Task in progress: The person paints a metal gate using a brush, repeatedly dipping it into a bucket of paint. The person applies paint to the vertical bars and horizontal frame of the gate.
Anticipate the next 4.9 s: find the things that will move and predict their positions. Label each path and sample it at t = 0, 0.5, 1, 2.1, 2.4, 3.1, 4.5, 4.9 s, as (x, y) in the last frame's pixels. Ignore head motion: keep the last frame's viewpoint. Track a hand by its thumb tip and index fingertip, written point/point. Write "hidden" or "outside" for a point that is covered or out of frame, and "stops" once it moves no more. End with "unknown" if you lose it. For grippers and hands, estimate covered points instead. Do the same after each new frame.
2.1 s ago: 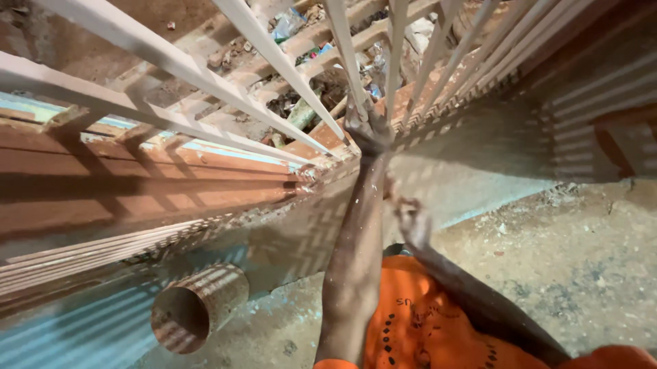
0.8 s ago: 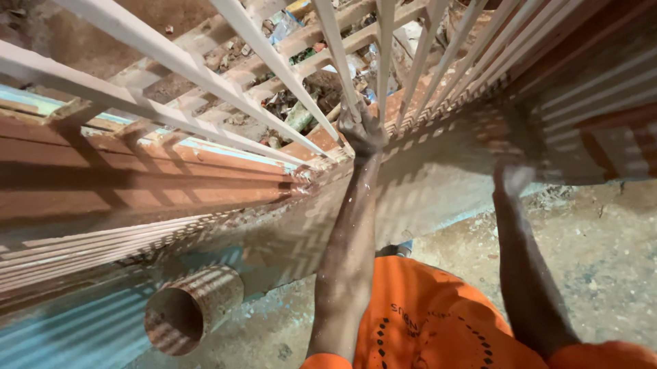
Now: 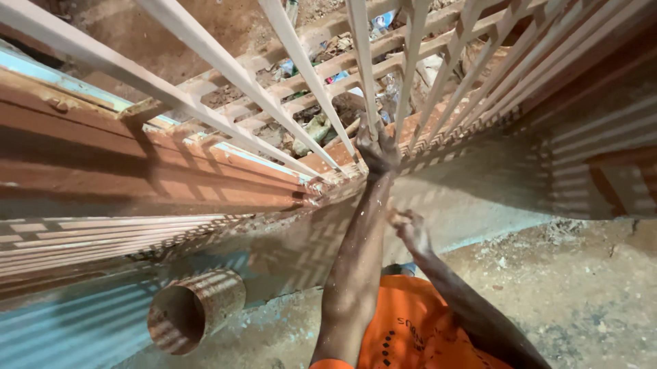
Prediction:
wide paintbrush with wooden handle: (393, 216) (531, 177) (398, 211) (453, 190) (489, 175) (446, 182) (414, 193) (441, 190)
right hand: (400, 215)/(400, 207) (533, 160)/(539, 157) (410, 219)/(406, 213) (468, 192)/(471, 184) (497, 183)/(501, 175) (473, 175)/(462, 179) (426, 202)/(429, 198) (455, 186)/(459, 185)

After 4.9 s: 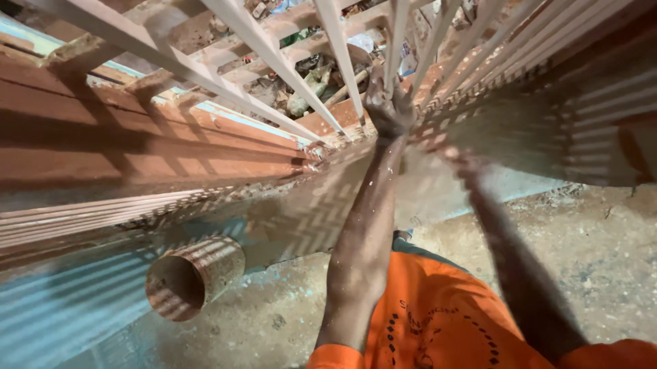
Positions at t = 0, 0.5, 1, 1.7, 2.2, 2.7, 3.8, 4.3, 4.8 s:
wide paintbrush with wooden handle: (448, 153) (408, 171) (508, 142) (492, 149) (481, 153) (412, 174) (426, 170) (437, 167) (404, 186)
left hand: (393, 71)/(394, 71) (393, 73)/(395, 75) (395, 72)/(394, 67) (394, 65)/(393, 59) (408, 91)/(375, 85) (404, 130)/(378, 109) (385, 199)/(368, 191) (371, 206)/(366, 196) (374, 210)/(372, 200)
right hand: (464, 149)/(467, 148) (410, 183)/(418, 176) (514, 143)/(524, 138) (376, 202)/(383, 194) (479, 173)/(485, 167) (425, 183)/(430, 178) (439, 181)/(442, 176) (436, 179)/(435, 178) (415, 200)/(411, 193)

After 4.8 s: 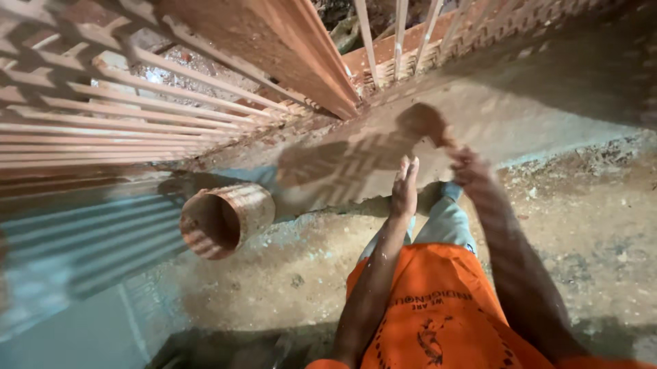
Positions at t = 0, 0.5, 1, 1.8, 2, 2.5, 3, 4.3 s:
wide paintbrush with wooden handle: (446, 137) (422, 143) (513, 132) (462, 157) (566, 135) (411, 166) (601, 139) (479, 163)
left hand: (414, 159)/(409, 152) (398, 170)/(394, 165) (408, 176)/(409, 170) (393, 177)/(391, 175) (408, 175)/(407, 169) (401, 181)/(400, 177) (409, 179)/(408, 175) (455, 151)/(449, 151)
right hand: (457, 152)/(452, 145) (442, 169)/(437, 163) (531, 153)/(528, 143) (488, 182)/(479, 173) (572, 158)/(557, 160) (443, 188)/(439, 188) (611, 171)/(597, 168) (512, 181)/(497, 178)

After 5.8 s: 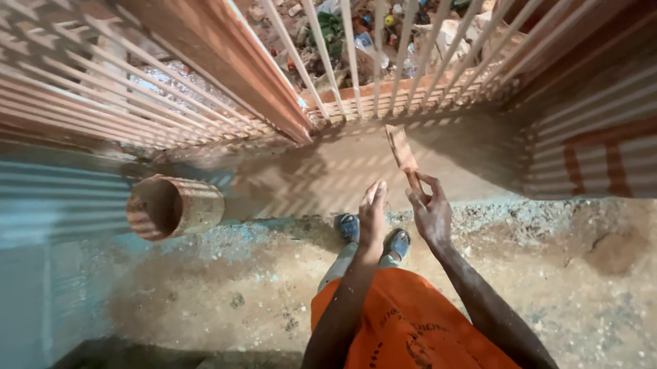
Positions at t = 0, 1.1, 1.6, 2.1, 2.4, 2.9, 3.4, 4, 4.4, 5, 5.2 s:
wide paintbrush with wooden handle: (404, 159) (184, 186) (164, 205) (165, 207) (166, 208) (168, 210) (239, 162) (270, 135) (278, 88) (264, 103) (249, 85)
left hand: (379, 186)/(382, 179) (224, 222)/(240, 216) (225, 225)/(238, 218) (220, 221)/(235, 218) (218, 223)/(235, 219) (223, 222)/(234, 217) (256, 191)/(268, 182) (279, 167)/(289, 167) (268, 139)/(301, 126) (227, 111)/(250, 84) (217, 109)/(241, 75)
right hand: (408, 191)/(420, 177) (199, 195)/(197, 188) (180, 212)/(166, 196) (194, 215)/(198, 213) (195, 209)/(198, 209) (173, 207)/(180, 208) (272, 191)/(277, 177) (298, 197)/(315, 171) (299, 151)/(308, 138) (281, 152)/(279, 148) (268, 158)/(265, 162)

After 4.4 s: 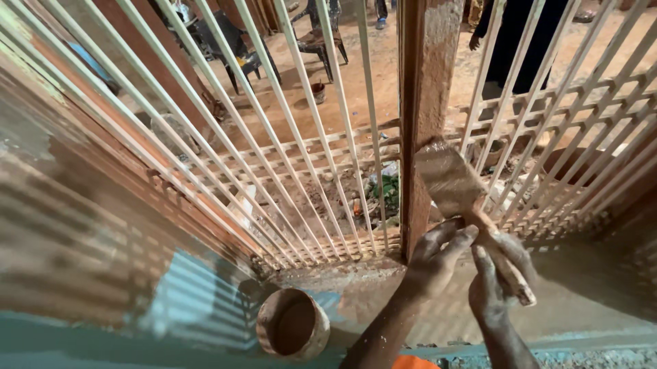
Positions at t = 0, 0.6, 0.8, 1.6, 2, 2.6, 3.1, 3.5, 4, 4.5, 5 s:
wide paintbrush with wooden handle: (464, 200) (457, 209) (481, 189) (471, 174) (447, 219) (450, 212) (455, 155) (446, 239) (453, 181) (481, 188) (461, 225)
left hand: (467, 233)/(477, 229) (412, 219)/(412, 205) (409, 216)/(408, 199) (398, 209)/(400, 193) (399, 191)/(398, 166) (407, 193)/(403, 167) (404, 194)/(400, 168) (390, 203)/(391, 181) (402, 205)/(404, 185) stops
right hand: (480, 247)/(495, 234) (467, 246)/(472, 241) (487, 241)/(495, 240) (473, 233)/(480, 230) (459, 263)/(461, 256) (461, 248)/(462, 242) (466, 208)/(471, 204) (458, 273)/(456, 265) (458, 219)/(462, 218) (490, 235)/(495, 232) (475, 259)/(475, 253)

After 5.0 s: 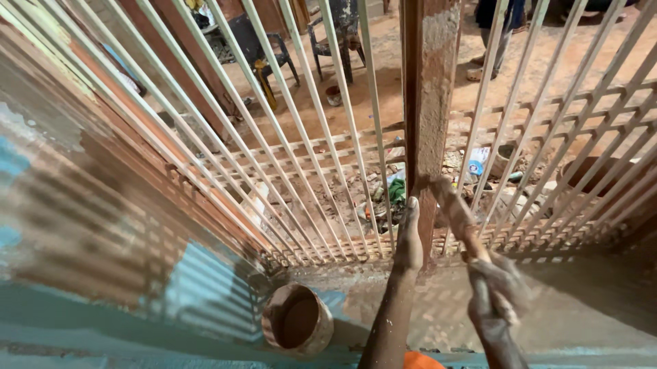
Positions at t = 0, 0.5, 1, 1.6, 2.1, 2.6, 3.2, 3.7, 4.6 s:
wide paintbrush with wooden handle: (464, 228) (456, 200) (510, 106) (529, 85) (495, 150) (486, 173) (476, 197) (488, 156) (458, 220)
left hand: (412, 205)/(415, 189) (403, 186)/(405, 167) (397, 184)/(400, 166) (408, 190)/(405, 166) (400, 185)/(392, 159) (401, 184)/(394, 161) (402, 191)/(400, 170) (405, 196)/(402, 174) (415, 212)/(413, 196)
right hand: (477, 262)/(476, 256) (486, 236)/(485, 230) (549, 155)/(546, 150) (573, 134)/(579, 120) (548, 148)/(535, 146) (573, 1)/(559, 16) (517, 214)/(512, 212) (524, 191)/(518, 186) (478, 249)/(474, 239)

